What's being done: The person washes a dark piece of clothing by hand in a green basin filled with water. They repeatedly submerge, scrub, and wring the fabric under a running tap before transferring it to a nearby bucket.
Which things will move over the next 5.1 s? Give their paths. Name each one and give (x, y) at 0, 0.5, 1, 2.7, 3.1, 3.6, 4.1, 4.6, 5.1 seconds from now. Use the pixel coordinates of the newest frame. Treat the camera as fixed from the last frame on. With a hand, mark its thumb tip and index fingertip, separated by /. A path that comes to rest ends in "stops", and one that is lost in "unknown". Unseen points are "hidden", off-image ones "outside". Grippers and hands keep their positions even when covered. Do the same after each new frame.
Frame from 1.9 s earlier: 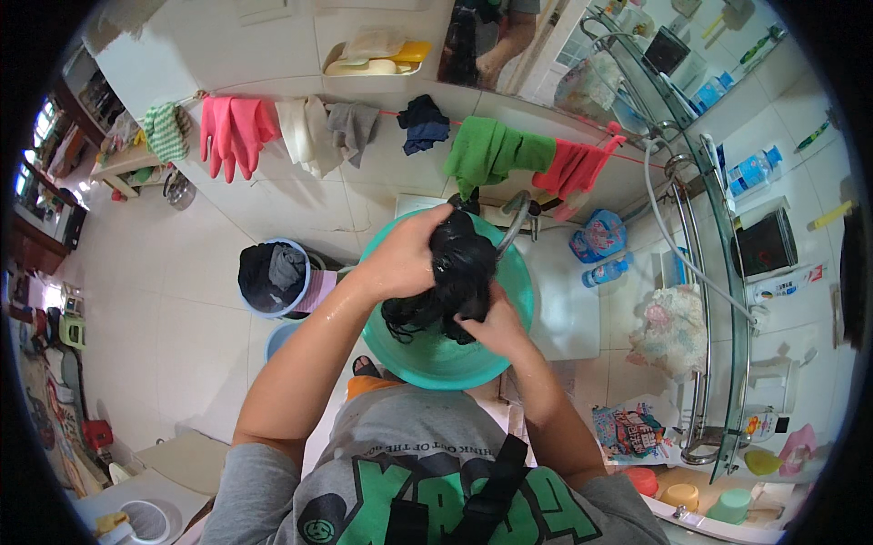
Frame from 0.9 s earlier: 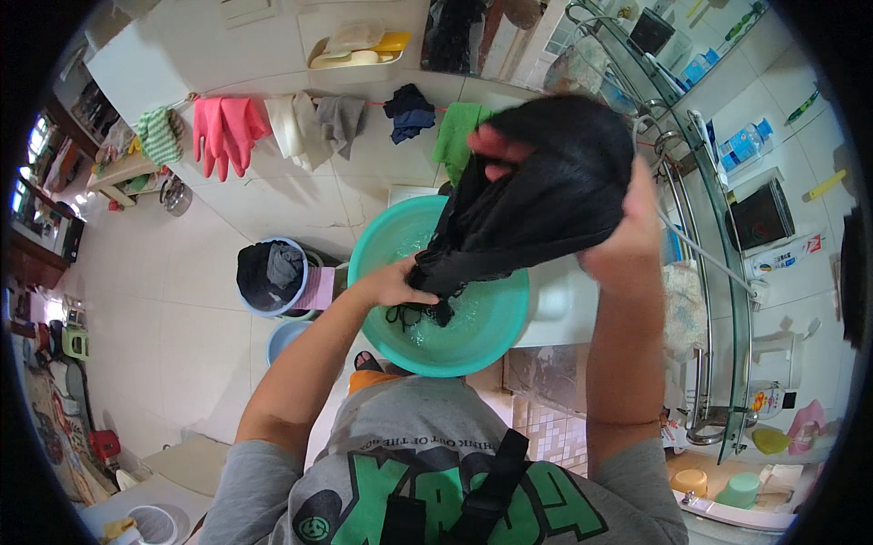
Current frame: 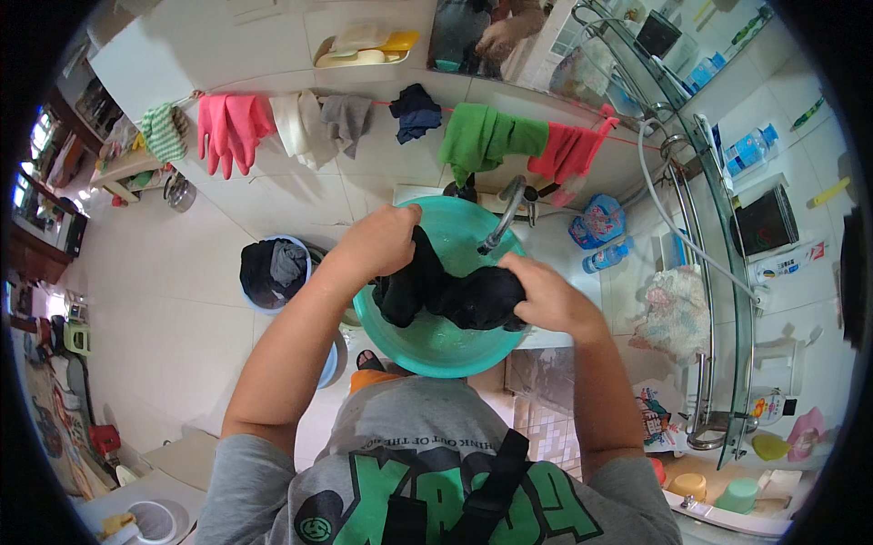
black garment: (443, 292) (432, 284) (443, 294) (433, 311) (434, 314) (433, 312) (444, 306) (437, 308) (435, 310)
left hand: (408, 241)/(407, 223) (440, 308)/(440, 256) (460, 272)/(457, 260) (431, 284)/(430, 259) (463, 269)/(455, 274) (432, 300)/(438, 268) (459, 275)/(450, 272) (412, 273)/(409, 257) (420, 266)/(410, 254)
right hand: (521, 297)/(503, 265) (448, 318)/(456, 279) (471, 259)/(451, 263) (451, 287)/(474, 260) (460, 261)/(444, 266) (458, 314)/(460, 276) (465, 255)/(440, 254) (461, 303)/(466, 284) (452, 274)/(453, 253)

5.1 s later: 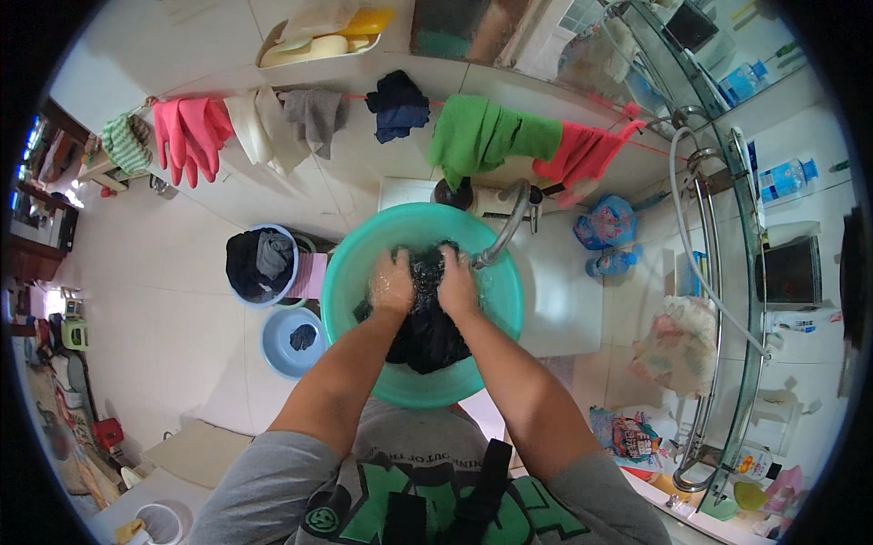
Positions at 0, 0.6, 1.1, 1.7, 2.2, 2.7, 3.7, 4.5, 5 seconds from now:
black garment: (424, 313) (427, 317) (424, 314) (439, 301) (427, 308) (431, 308) (422, 312) (430, 313) (419, 300)
left hand: (408, 265)/(397, 251) (408, 274)/(405, 268) (419, 293)/(419, 268) (458, 288)/(444, 269) (424, 290)/(425, 252) (434, 258)/(419, 250) (433, 286)/(419, 250) (412, 272)/(408, 254) (426, 270)/(424, 243)
right hand: (443, 274)/(444, 250) (438, 280)/(432, 289) (442, 304)/(439, 269) (449, 258)/(426, 268) (456, 306)/(468, 274) (446, 246)/(433, 246) (444, 281)/(449, 261) (466, 302)/(471, 292) (452, 300)/(472, 289)

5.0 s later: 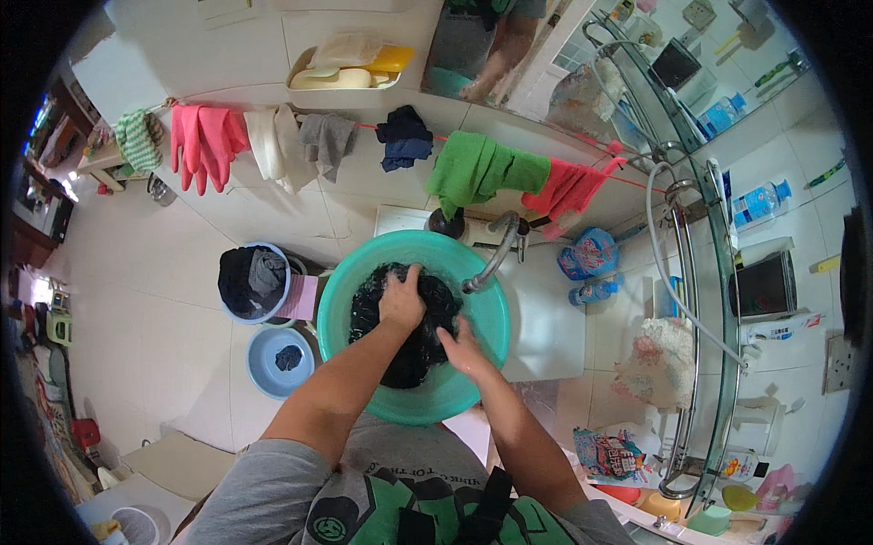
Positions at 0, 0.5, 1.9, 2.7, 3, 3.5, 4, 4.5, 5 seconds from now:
black garment: (408, 324) (408, 332) (416, 334) (420, 334) (414, 339) (409, 345) (414, 348) (413, 345) (422, 335)
left hand: (416, 296)/(415, 271) (439, 294)/(418, 298) (413, 315)/(398, 273) (454, 297)/(437, 288) (406, 301)/(388, 281) (411, 300)/(408, 269) (422, 296)/(409, 284) (418, 321)/(415, 288) (449, 296)/(434, 290)
right hand: (440, 325)/(458, 315) (440, 307)/(425, 313) (451, 333)/(463, 312) (442, 290)/(419, 297) (441, 317)/(449, 308) (424, 301)/(441, 283) (436, 295)/(418, 310) (425, 332)/(432, 298) (437, 288)/(418, 291)

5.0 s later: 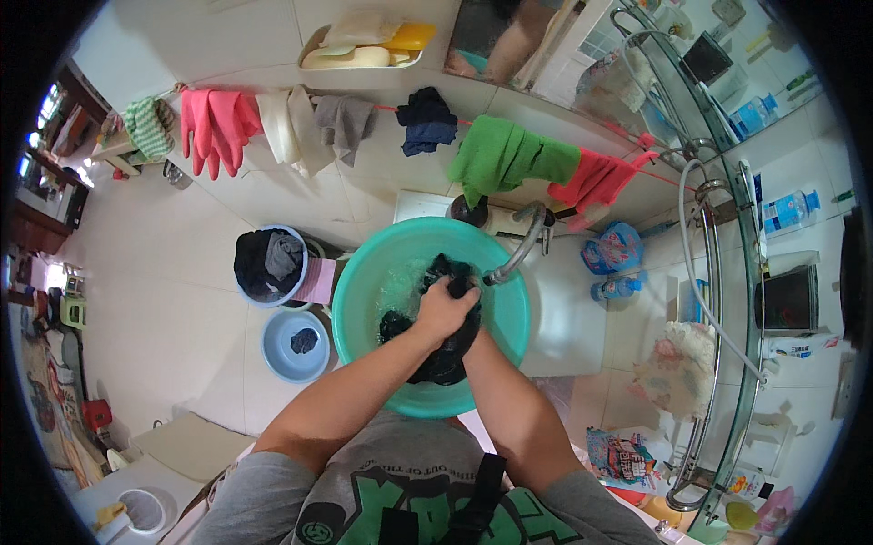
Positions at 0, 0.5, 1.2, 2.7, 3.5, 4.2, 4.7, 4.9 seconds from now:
left hand: (470, 286)/(455, 279) (444, 327)/(434, 277) (473, 291)/(468, 286) (429, 296)/(415, 269) (412, 316)/(416, 287) (433, 305)/(431, 275) (482, 315)/(482, 301) (451, 299)/(442, 281)
right hand: (458, 276)/(438, 279) (470, 329)/(480, 306) (474, 276)/(455, 279) (463, 294)/(459, 304) (464, 293)/(471, 277) (473, 337)/(469, 320) (481, 287)/(464, 284) (464, 303)/(452, 304)

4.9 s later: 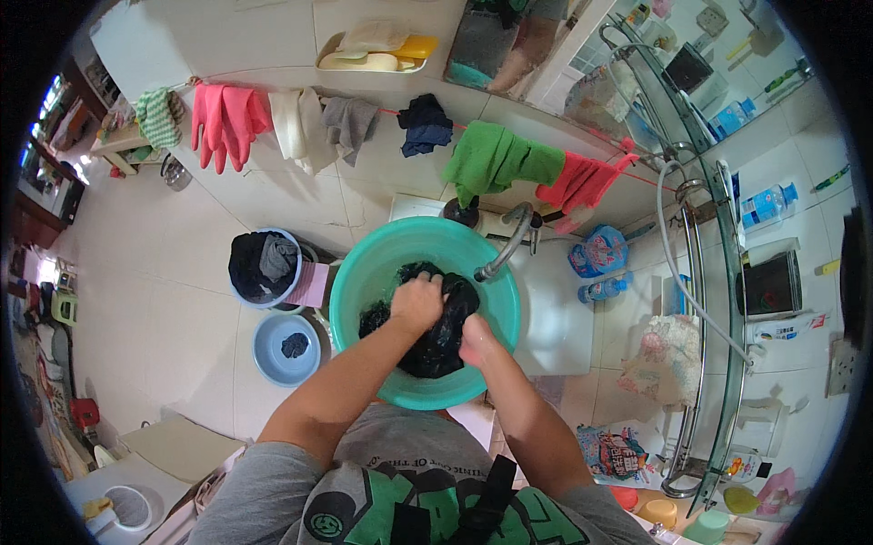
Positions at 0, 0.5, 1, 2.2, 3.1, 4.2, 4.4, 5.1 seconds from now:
left hand: (442, 298)/(433, 281) (423, 321)/(438, 281) (454, 280)/(433, 287) (417, 280)/(410, 267) (444, 300)/(445, 293) (467, 280)/(461, 286) (464, 298)/(444, 281) (441, 286)/(453, 258)
right hand: (454, 303)/(443, 304) (440, 325)/(453, 297) (447, 289)/(428, 296) (446, 296)/(440, 300) (459, 279)/(438, 286) (486, 287)/(463, 271) (463, 280)/(430, 271) (439, 311)/(455, 303)

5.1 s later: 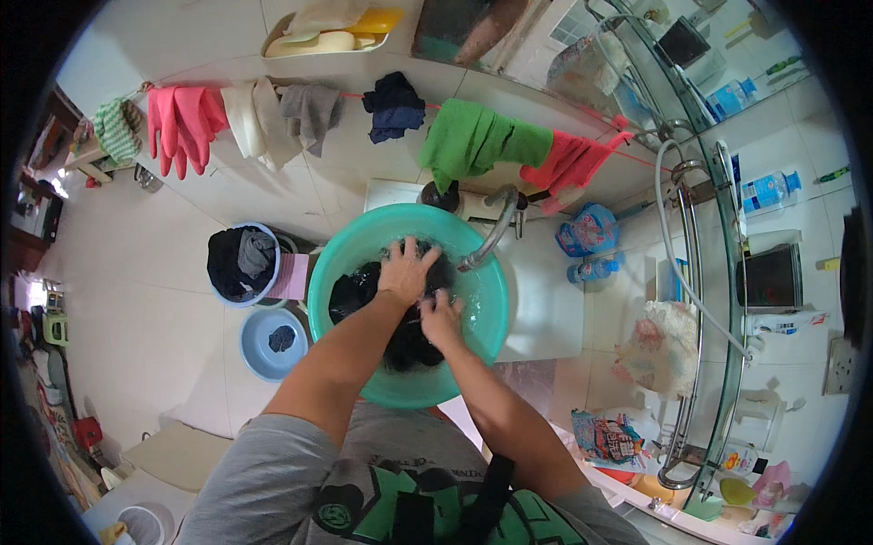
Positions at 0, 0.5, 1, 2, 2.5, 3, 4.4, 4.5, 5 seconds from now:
left hand: (424, 273)/(435, 243) (391, 265)/(386, 250) (415, 282)/(418, 261) (418, 296)/(429, 266) (411, 272)/(403, 258) (417, 287)/(429, 267) (426, 295)/(435, 273) (410, 257)/(403, 248) (410, 253)/(408, 264)
right hand: (423, 299)/(440, 288) (427, 280)/(414, 285) (432, 309)/(445, 290) (431, 290)/(435, 289) (433, 269)/(418, 271) (432, 297)/(454, 276) (433, 284)/(441, 278) (438, 260)/(418, 267) (424, 273)/(409, 270)

